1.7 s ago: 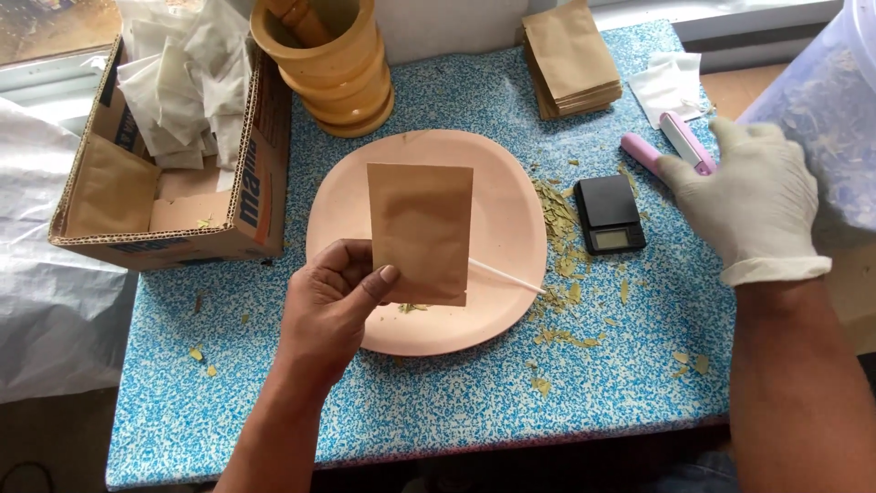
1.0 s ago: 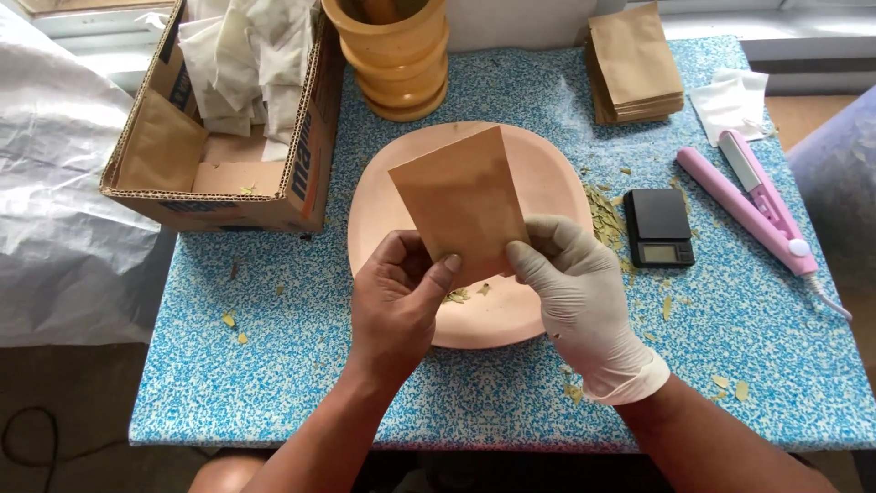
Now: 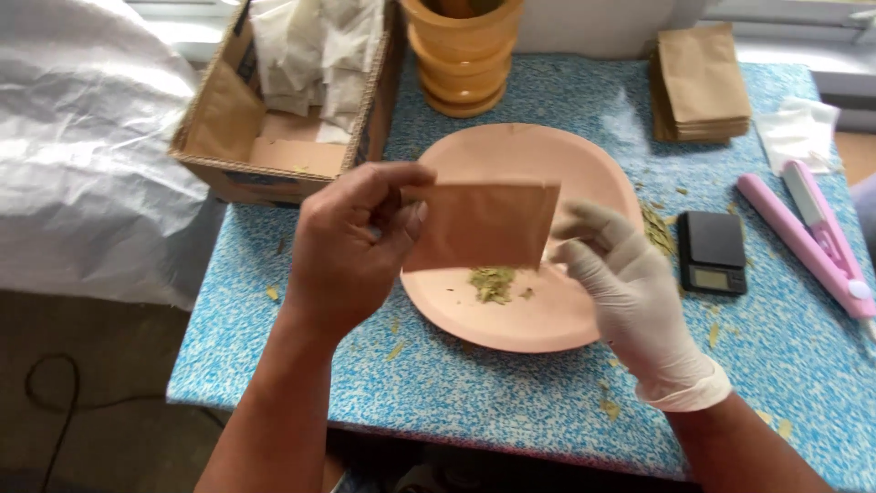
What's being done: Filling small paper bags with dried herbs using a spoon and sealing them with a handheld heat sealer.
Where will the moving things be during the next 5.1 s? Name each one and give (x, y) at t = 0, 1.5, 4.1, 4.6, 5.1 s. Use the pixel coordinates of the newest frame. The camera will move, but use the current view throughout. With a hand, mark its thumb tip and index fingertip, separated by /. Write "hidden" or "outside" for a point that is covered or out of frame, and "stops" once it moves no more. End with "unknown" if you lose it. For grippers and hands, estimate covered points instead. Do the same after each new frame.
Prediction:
brown kraft paper pouch: (479, 226) (217, 111) (244, 125) stops
left hand: (416, 206)/(430, 173) (197, 121)/(191, 114) unknown
right hand: (559, 247)/(565, 207) (548, 257)/(551, 204) (623, 252)/(629, 202) (612, 247)/(619, 198) (592, 259)/(595, 201)

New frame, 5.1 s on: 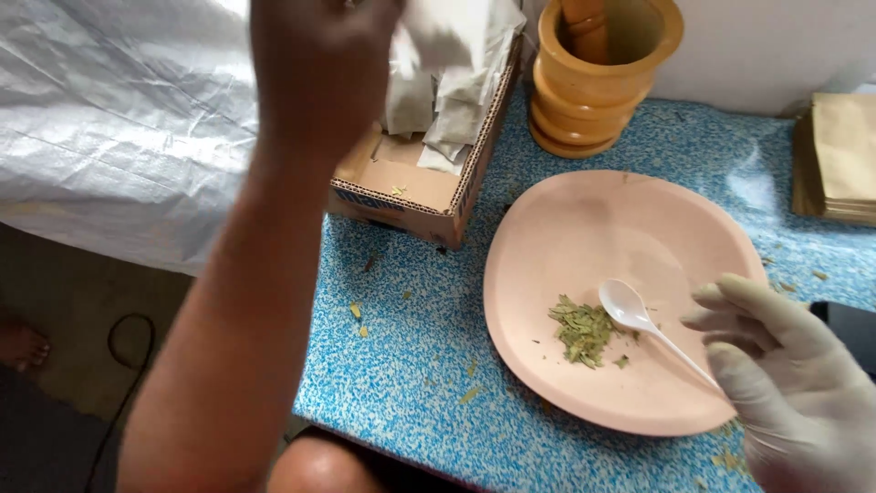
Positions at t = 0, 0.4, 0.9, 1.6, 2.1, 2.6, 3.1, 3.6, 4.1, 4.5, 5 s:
white tea bag with herbs: hidden (632, 306) (661, 328) (640, 328) (615, 308) (612, 312) (638, 334) (652, 347) (670, 355) (645, 355) (668, 372)
right hand: (716, 346)/(727, 276) (657, 352)/(677, 285) (674, 344)/(681, 291) (667, 342)/(673, 294) outside outside (840, 383)/(837, 327) (720, 377)/(726, 337) (737, 414)/(756, 387) (770, 392)/(772, 345) (725, 394)/(743, 347)

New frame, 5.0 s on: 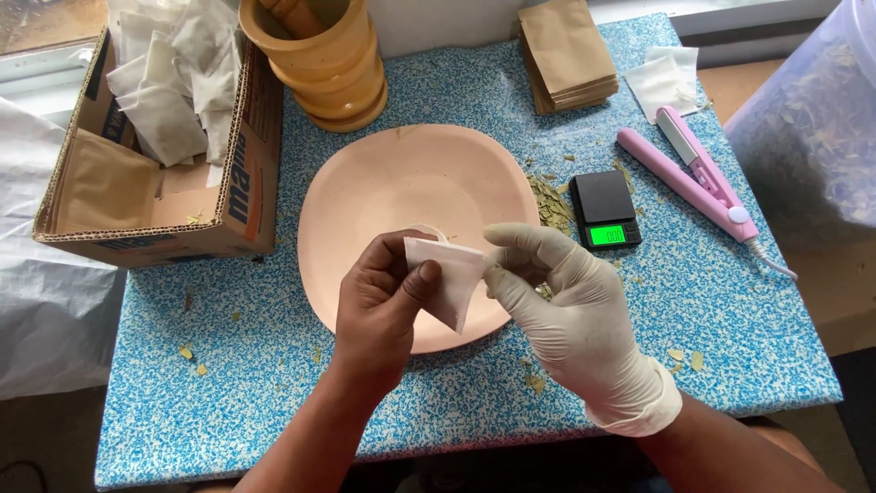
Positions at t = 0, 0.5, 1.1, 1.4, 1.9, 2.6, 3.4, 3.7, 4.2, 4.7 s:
white tea bag with herbs: (445, 279) (461, 302) (485, 307) (470, 287) (443, 260) (464, 240) (604, 175) stops
pink handheld heat sealer: (695, 178) (695, 178) (695, 178) (695, 178) (695, 178) (695, 178) (695, 178) (695, 178) (694, 164) (704, 162)
left hand: (436, 266)/(437, 244) (465, 289)/(461, 227) (439, 279)/(476, 271) (445, 272)/(456, 269) (426, 259)/(427, 243) (465, 281)/(443, 232) (457, 282)/(449, 244) stops
right hand: (486, 278)/(486, 236) (462, 305)/(472, 242) (472, 295)/(491, 214) (465, 298)/(476, 222) (476, 282)/(471, 234) (504, 264)/(504, 215) (631, 196)/(636, 158) (635, 192)/(634, 153) (669, 188)/(698, 140) (680, 184)/(709, 138)

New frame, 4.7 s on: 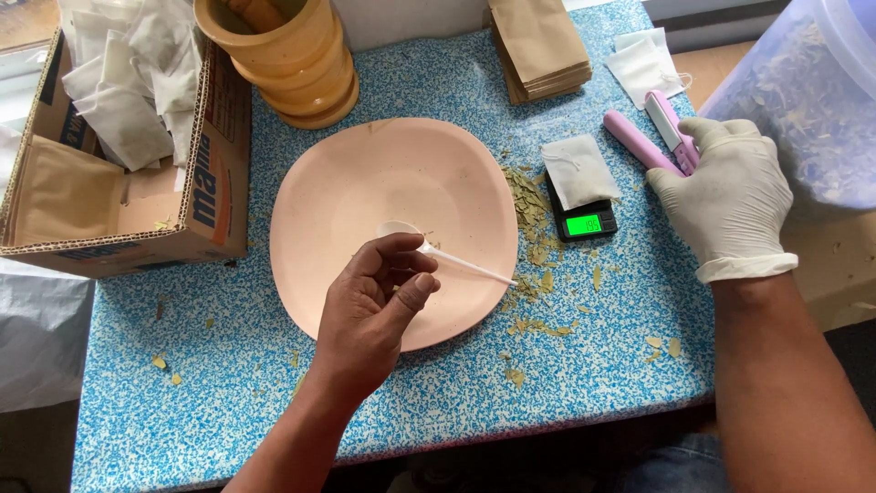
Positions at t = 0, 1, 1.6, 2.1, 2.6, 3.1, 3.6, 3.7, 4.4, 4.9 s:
white tea bag with herbs: (579, 170) (579, 170) (579, 170) (579, 170) (575, 170) (577, 167) (512, 161) (466, 183) (335, 221) (346, 239)
white plastic spoon: (454, 259) (454, 259) (454, 259) (454, 259) (454, 259) (454, 259) (454, 259) (454, 259) (454, 259) (456, 235)
pink handheld heat sealer: (667, 148) (666, 146) (665, 146) (649, 162) stops
left hand: (430, 281)/(424, 242) (422, 275)/(422, 247) (426, 278)/(427, 253) (427, 279)/(428, 254) (427, 280)/(427, 255) (425, 278)/(427, 255) (424, 275)/(422, 244) (420, 271)/(413, 232) (338, 236)/(345, 221) (340, 244)/(339, 249)
right hand: (654, 170)/(682, 122) (660, 143)/(676, 111) (662, 145)/(676, 112) (653, 144)/(667, 109) (603, 172)/(615, 147) (607, 171)/(610, 140) (541, 182)/(545, 151) (504, 207)/(509, 170) (463, 252)/(466, 218) (456, 248)/(457, 237)

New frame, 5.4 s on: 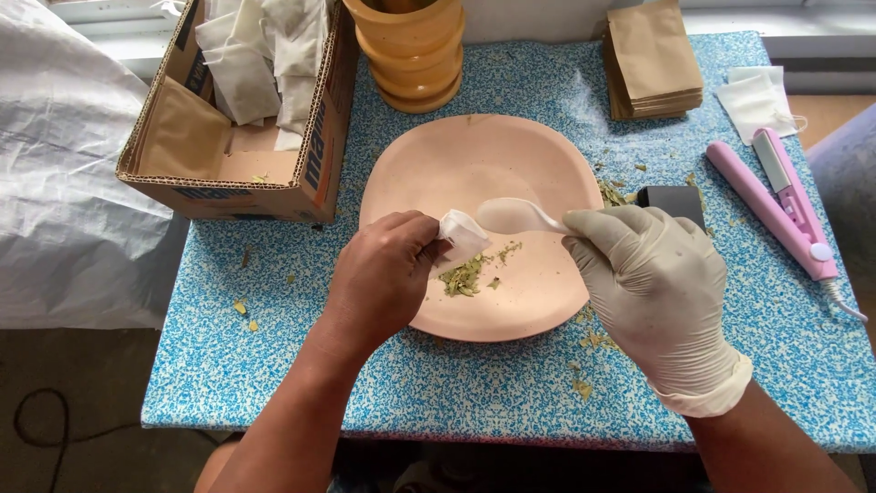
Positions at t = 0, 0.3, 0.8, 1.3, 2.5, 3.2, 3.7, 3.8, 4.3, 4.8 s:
white tea bag with herbs: (460, 240) (487, 250) (467, 250) (467, 247) (486, 247) (484, 245) (483, 238) (482, 237) (482, 243) (472, 242)
white plastic spoon: (557, 227) (539, 249) (540, 248) (537, 246) (536, 257) stops
left hand: (443, 242)/(432, 254) (457, 256)/(451, 259) (464, 263)/(470, 198) (451, 246)/(444, 196) (458, 246)/(461, 209) (452, 231)/(454, 212) (451, 229)/(449, 206) (452, 229)/(449, 206) (450, 228)/(448, 206) (438, 220)/(439, 199)
right hand: (566, 237)/(571, 217) (558, 253)/(551, 238) (559, 256)/(553, 239) (558, 256)/(553, 239) (551, 265)/(544, 248) (544, 273)/(539, 252) stops

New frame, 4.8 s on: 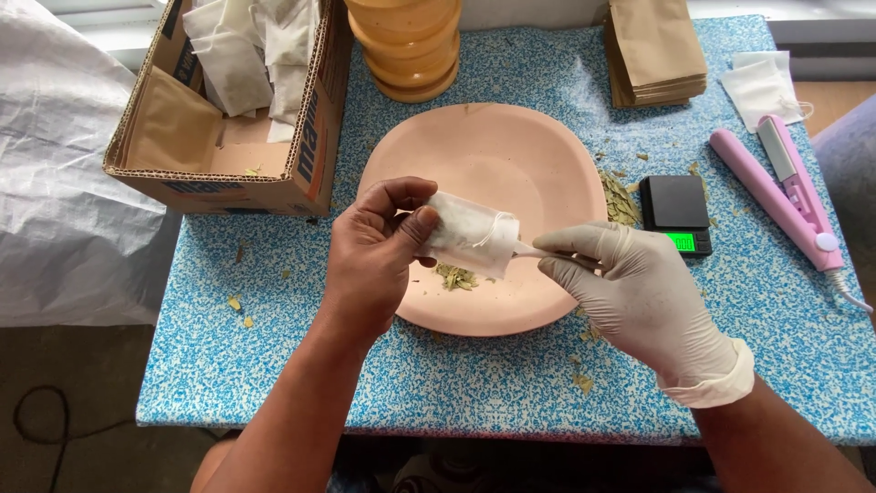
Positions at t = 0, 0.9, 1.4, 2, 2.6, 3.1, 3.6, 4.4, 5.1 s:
white tea bag with herbs: (469, 234) (439, 190) (432, 177) (440, 178) (515, 203) (503, 223) (511, 231) (491, 230) (486, 229)
white plastic spoon: (530, 251) (563, 224) (512, 245) (536, 230) hidden hidden hidden (550, 254) (550, 254)
left hand: (433, 212)/(435, 190) (393, 194)/(395, 175) (393, 194)/(389, 182) (402, 198)/(401, 188) (482, 243)/(472, 228) (486, 242)/(492, 216) (489, 240)/(495, 227) (475, 235)/(475, 218) (470, 233)/(471, 217)
right hand: (542, 266)/(536, 248) (569, 239)/(571, 217) (524, 243)/(522, 239) (536, 236)/(548, 224) (536, 229)/(536, 216) (527, 231)/(520, 221) (541, 231)/(537, 213) (704, 197)/(672, 167) (706, 199)/(670, 169)

